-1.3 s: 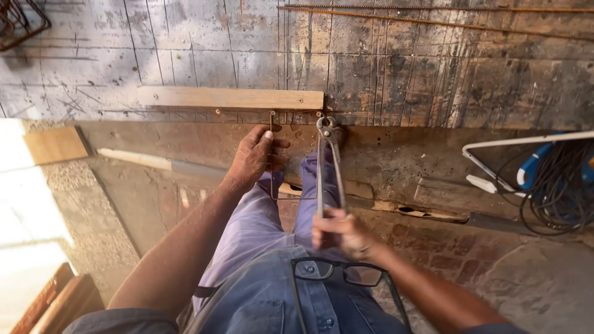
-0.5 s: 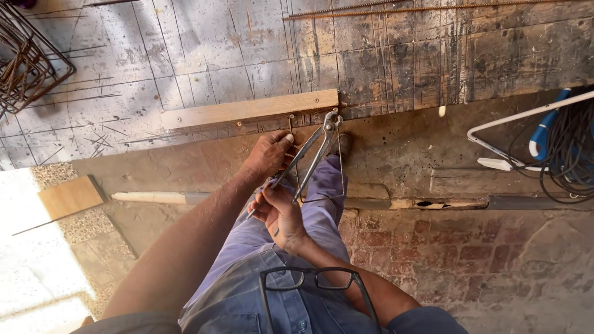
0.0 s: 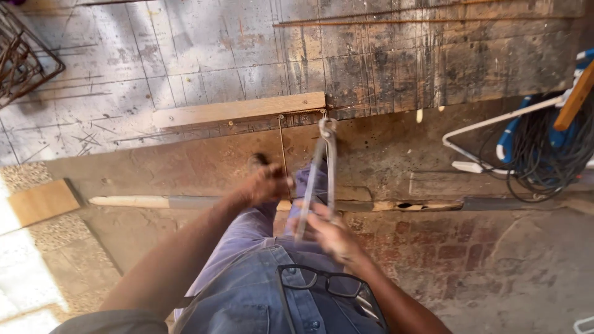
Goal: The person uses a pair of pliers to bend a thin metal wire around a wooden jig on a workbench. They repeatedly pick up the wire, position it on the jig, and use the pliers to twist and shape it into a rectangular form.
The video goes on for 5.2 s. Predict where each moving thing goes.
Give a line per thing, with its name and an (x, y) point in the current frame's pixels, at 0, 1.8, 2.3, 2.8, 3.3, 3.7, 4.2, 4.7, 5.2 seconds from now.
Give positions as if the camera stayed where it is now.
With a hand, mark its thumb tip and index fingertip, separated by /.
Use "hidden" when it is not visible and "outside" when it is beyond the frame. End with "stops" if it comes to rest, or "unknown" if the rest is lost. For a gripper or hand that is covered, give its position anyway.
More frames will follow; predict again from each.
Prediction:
long steel pincer pliers: (320, 172) (392, 133) (385, 155) (387, 193) (412, 161) (460, 121) (391, 139) (346, 146) (346, 140)
thin wire bent into a rectangle: (304, 156) outside hidden hidden hidden hidden hidden hidden hidden
thin rusty metal wire: (418, 9) (418, 9) (418, 9) outside outside (281, 91) (157, 131) (141, 135) (134, 142)
left hand: (283, 194)/(294, 184) outside (236, 27)/(233, 23) (310, 21)/(318, 19) (331, 11)/(323, 18) (194, 93)/(161, 127) (72, 141)/(51, 154) (57, 140)/(37, 151) (52, 135)/(36, 150)
right hand: (306, 213)/(296, 204) (402, 172)/(405, 172) (382, 194)/(383, 203) (374, 228)/(372, 225) (410, 195)/(403, 195) (448, 155)/(442, 158) (380, 169)/(379, 172) (345, 177)/(346, 185) (344, 170)/(344, 177)

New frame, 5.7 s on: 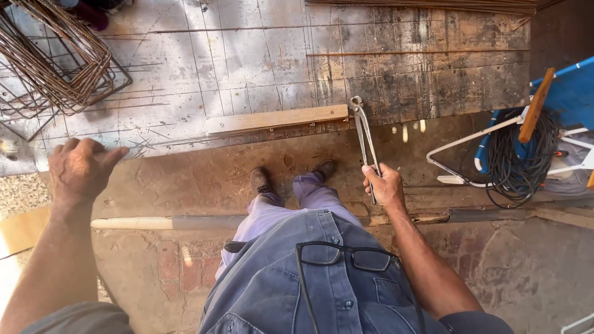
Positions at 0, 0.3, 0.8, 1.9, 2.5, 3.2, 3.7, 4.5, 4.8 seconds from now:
long steel pincer pliers: (366, 145) (368, 146) (415, 144) (392, 137) (385, 142) (344, 168) (323, 165) (389, 140) (357, 93)
thin rusty metal wire: (200, 139) (213, 137) (266, 125) (284, 108) (282, 111) (270, 115) (261, 116) (246, 88) (324, 129)
left hand: (128, 151)/(104, 155) (183, 145)/(163, 139) (217, 137)/(187, 138) (219, 129)/(199, 134) (220, 130)/(198, 136) (211, 136)/(194, 137) (213, 134)/(194, 139) (219, 116)/(216, 117) (319, 134)/(324, 136)
right hand: (365, 168)/(366, 174) (370, 166)/(367, 175) (422, 163)/(411, 165) (416, 138)/(398, 150) (410, 164)/(414, 161) (329, 194)/(331, 194) (299, 178)/(303, 182) (380, 164)/(365, 154) (338, 123)/(337, 119)

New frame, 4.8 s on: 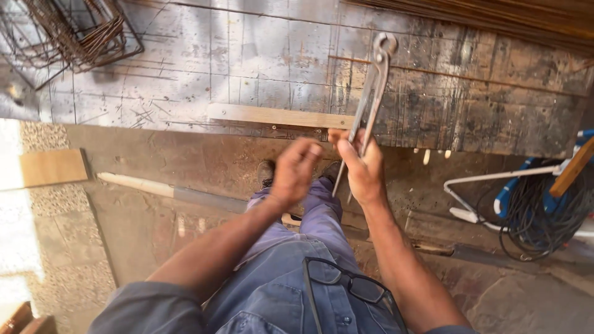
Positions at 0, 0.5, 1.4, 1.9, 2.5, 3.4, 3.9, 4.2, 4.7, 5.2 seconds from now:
long steel pincer pliers: (368, 111) (369, 118) (392, 102) (419, 142) (400, 157) (394, 166) (352, 186) (343, 184) (334, 179) (331, 181)
thin rusty metal wire: (320, 144) (351, 147) (363, 132) (374, 136) (381, 134) (363, 136) (358, 142) stops
left hand: (319, 145)/(324, 148) (252, 140)/(247, 131) (273, 132)/(279, 144) (273, 128)/(282, 144) (271, 126)/(281, 145) stops
right hand: (339, 139)/(340, 135) (372, 155)/(374, 156) (391, 136)/(393, 130) (433, 161)/(422, 160) (422, 166)/(404, 170) (414, 208)/(418, 209) (335, 227)/(336, 230) (316, 219)/(317, 223) (301, 204)/(301, 208) (300, 203)/(298, 207)

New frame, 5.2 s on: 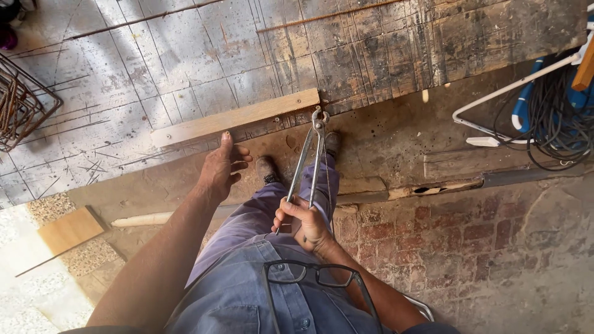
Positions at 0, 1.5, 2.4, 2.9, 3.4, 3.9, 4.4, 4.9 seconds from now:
long steel pincer pliers: (307, 167) (331, 173) (319, 171) (311, 170) (311, 171) (363, 164) (379, 162) (351, 101)
thin rusty metal wire: (320, 121) (325, 123) (322, 124) (320, 124) (321, 125) (325, 124) (329, 119) (301, 137)
left hand: (225, 133)/(246, 151) (225, 133)/(246, 150) (224, 134)/(246, 151) (224, 133)/(245, 151) (224, 134)/(245, 152) (226, 134)/(247, 151) (212, 134)/(237, 151) (253, 187)/(270, 188)
right hand: (281, 202)/(281, 205) (327, 208)/(314, 196) (311, 197)/(300, 207) (290, 199)/(289, 208) (296, 200)/(288, 204) (348, 197)/(348, 197) (348, 201)/(348, 202) (373, 144)/(377, 149)

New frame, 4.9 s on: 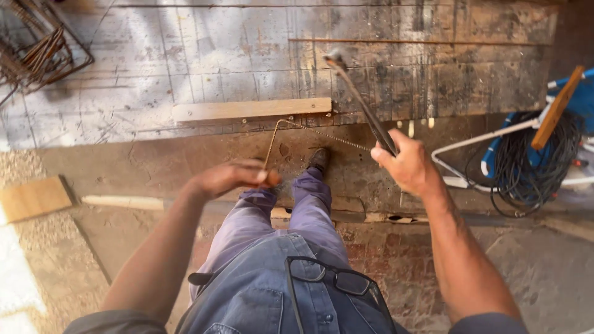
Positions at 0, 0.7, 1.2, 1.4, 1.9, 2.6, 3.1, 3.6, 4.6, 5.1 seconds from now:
long steel pincer pliers: (365, 109) (350, 80) (390, 112) (389, 134) (383, 134) (374, 141) (345, 165) (329, 169) (313, 169) (307, 167)
thin rusty metal wire: (316, 132) (310, 116) (318, 114) (317, 113) (315, 114) (310, 118) stops
left hand: (265, 168)/(277, 173) (287, 131)/(299, 151) (286, 120)/(301, 135) (286, 119)/(303, 134) (284, 119)/(301, 134) (284, 117)/(303, 131) (288, 114)/(306, 130) (288, 117)/(307, 133) stops
right hand: (377, 149)/(379, 155) (371, 110)/(374, 109) (406, 132)/(406, 146) (414, 151)/(400, 152) (411, 137)/(396, 147) (401, 171)/(404, 172) (342, 207)/(344, 208) (312, 205)/(313, 209) (285, 197)/(285, 198) (278, 194)/(278, 195)

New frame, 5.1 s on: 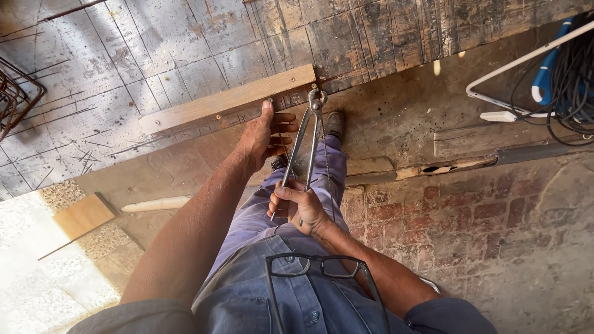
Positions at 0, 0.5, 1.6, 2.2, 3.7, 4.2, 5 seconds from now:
long steel pincer pliers: (303, 151) (307, 149) (363, 137) (326, 156) (303, 150) (302, 151) (361, 158)
left hand: (265, 102)/(294, 117) (265, 102)/(291, 120) (276, 115)/(289, 131) (274, 116)/(285, 125) (273, 105)/(288, 124) (271, 107)/(285, 124) (268, 109)/(282, 127)
right hand: (275, 189)/(277, 189) (291, 188)/(279, 182) (353, 174)/(354, 177) (335, 184)/(318, 174) (280, 178)/(273, 188) (285, 179)/(273, 186) (345, 195)/(346, 192)

